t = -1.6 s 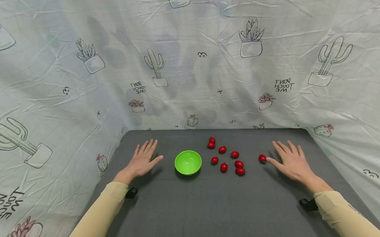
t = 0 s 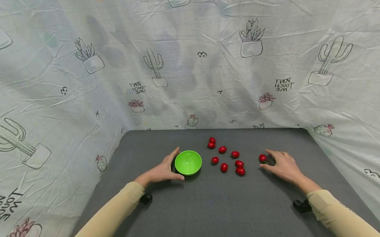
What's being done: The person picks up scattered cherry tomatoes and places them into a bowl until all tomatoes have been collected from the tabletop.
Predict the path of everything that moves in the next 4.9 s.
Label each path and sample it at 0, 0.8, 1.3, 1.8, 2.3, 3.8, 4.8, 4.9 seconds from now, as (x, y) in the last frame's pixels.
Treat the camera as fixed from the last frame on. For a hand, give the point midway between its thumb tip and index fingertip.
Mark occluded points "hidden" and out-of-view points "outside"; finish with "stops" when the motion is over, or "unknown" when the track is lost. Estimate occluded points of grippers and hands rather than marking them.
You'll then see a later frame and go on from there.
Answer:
red cherry tomato: (262, 159) (262, 159) (262, 158) (261, 156) (247, 147) (190, 155) (186, 168) (186, 168)
right hand: (263, 158) (261, 160) (262, 160) (261, 157) (246, 149) (188, 157) (187, 163) (188, 161)

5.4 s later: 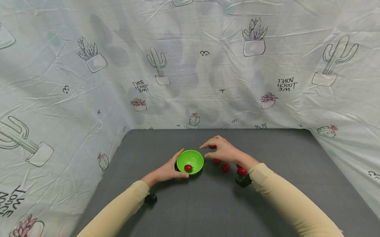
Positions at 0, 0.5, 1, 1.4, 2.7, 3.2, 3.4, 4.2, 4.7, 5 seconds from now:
red cherry tomato: (236, 155) (236, 155) (236, 155) (236, 155) (236, 154) (236, 154) (236, 154) (237, 152) (231, 148) (224, 147)
right hand: (201, 153) (218, 150) (231, 148) (236, 150) (234, 154) (235, 155) (234, 155) (235, 154) (229, 150) (222, 149)

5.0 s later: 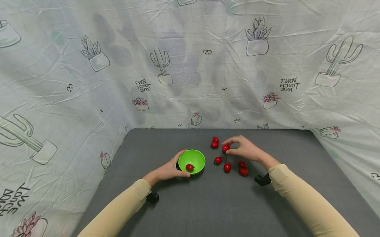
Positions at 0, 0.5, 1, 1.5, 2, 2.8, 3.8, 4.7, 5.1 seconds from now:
red cherry tomato: (226, 147) (213, 148) (202, 150) (197, 152) (194, 158) stops
right hand: (223, 149) (211, 149) (199, 151) (194, 155) (191, 160) (195, 155) (221, 148) (225, 145) (224, 147)

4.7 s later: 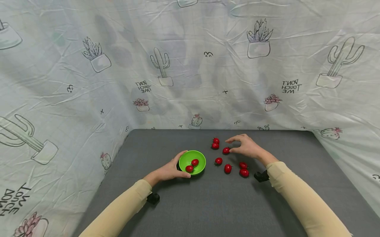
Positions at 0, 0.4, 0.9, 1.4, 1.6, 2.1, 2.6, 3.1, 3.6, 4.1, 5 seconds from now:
red cherry tomato: (226, 151) (226, 151) (226, 151) (226, 150) (226, 151) (226, 150) (224, 145) (217, 144) (206, 149) (201, 156) (198, 167)
right hand: (227, 147) (226, 149) (224, 150) (224, 151) (224, 151) (224, 151) (222, 147) (214, 146) (204, 150) (199, 158) (198, 162)

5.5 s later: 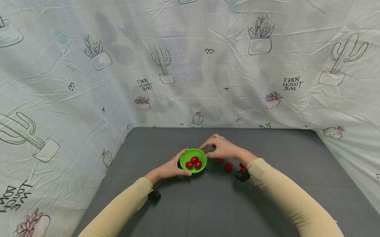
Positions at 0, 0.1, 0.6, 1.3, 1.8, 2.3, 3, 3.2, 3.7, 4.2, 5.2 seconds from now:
red cherry tomato: (244, 164) (244, 164) (244, 164) (244, 164) (244, 164) (244, 164) (244, 164) (244, 164) (244, 163) (247, 161) (228, 144)
right hand: (201, 154) (203, 152) (213, 147) (227, 143) (240, 151) (246, 161) (244, 165) (244, 166) (243, 165) (245, 162) (226, 145)

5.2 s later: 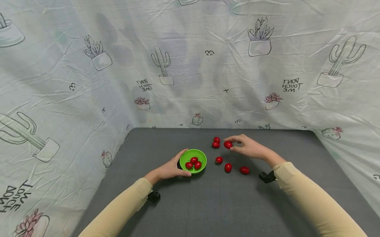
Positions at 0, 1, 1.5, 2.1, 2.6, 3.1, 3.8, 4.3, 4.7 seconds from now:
red cherry tomato: (228, 144) (202, 151) (198, 158) (198, 163) stops
right hand: (226, 146) (200, 151) (195, 158) (196, 161) (205, 152) (222, 148) (239, 153) (242, 160) (242, 168)

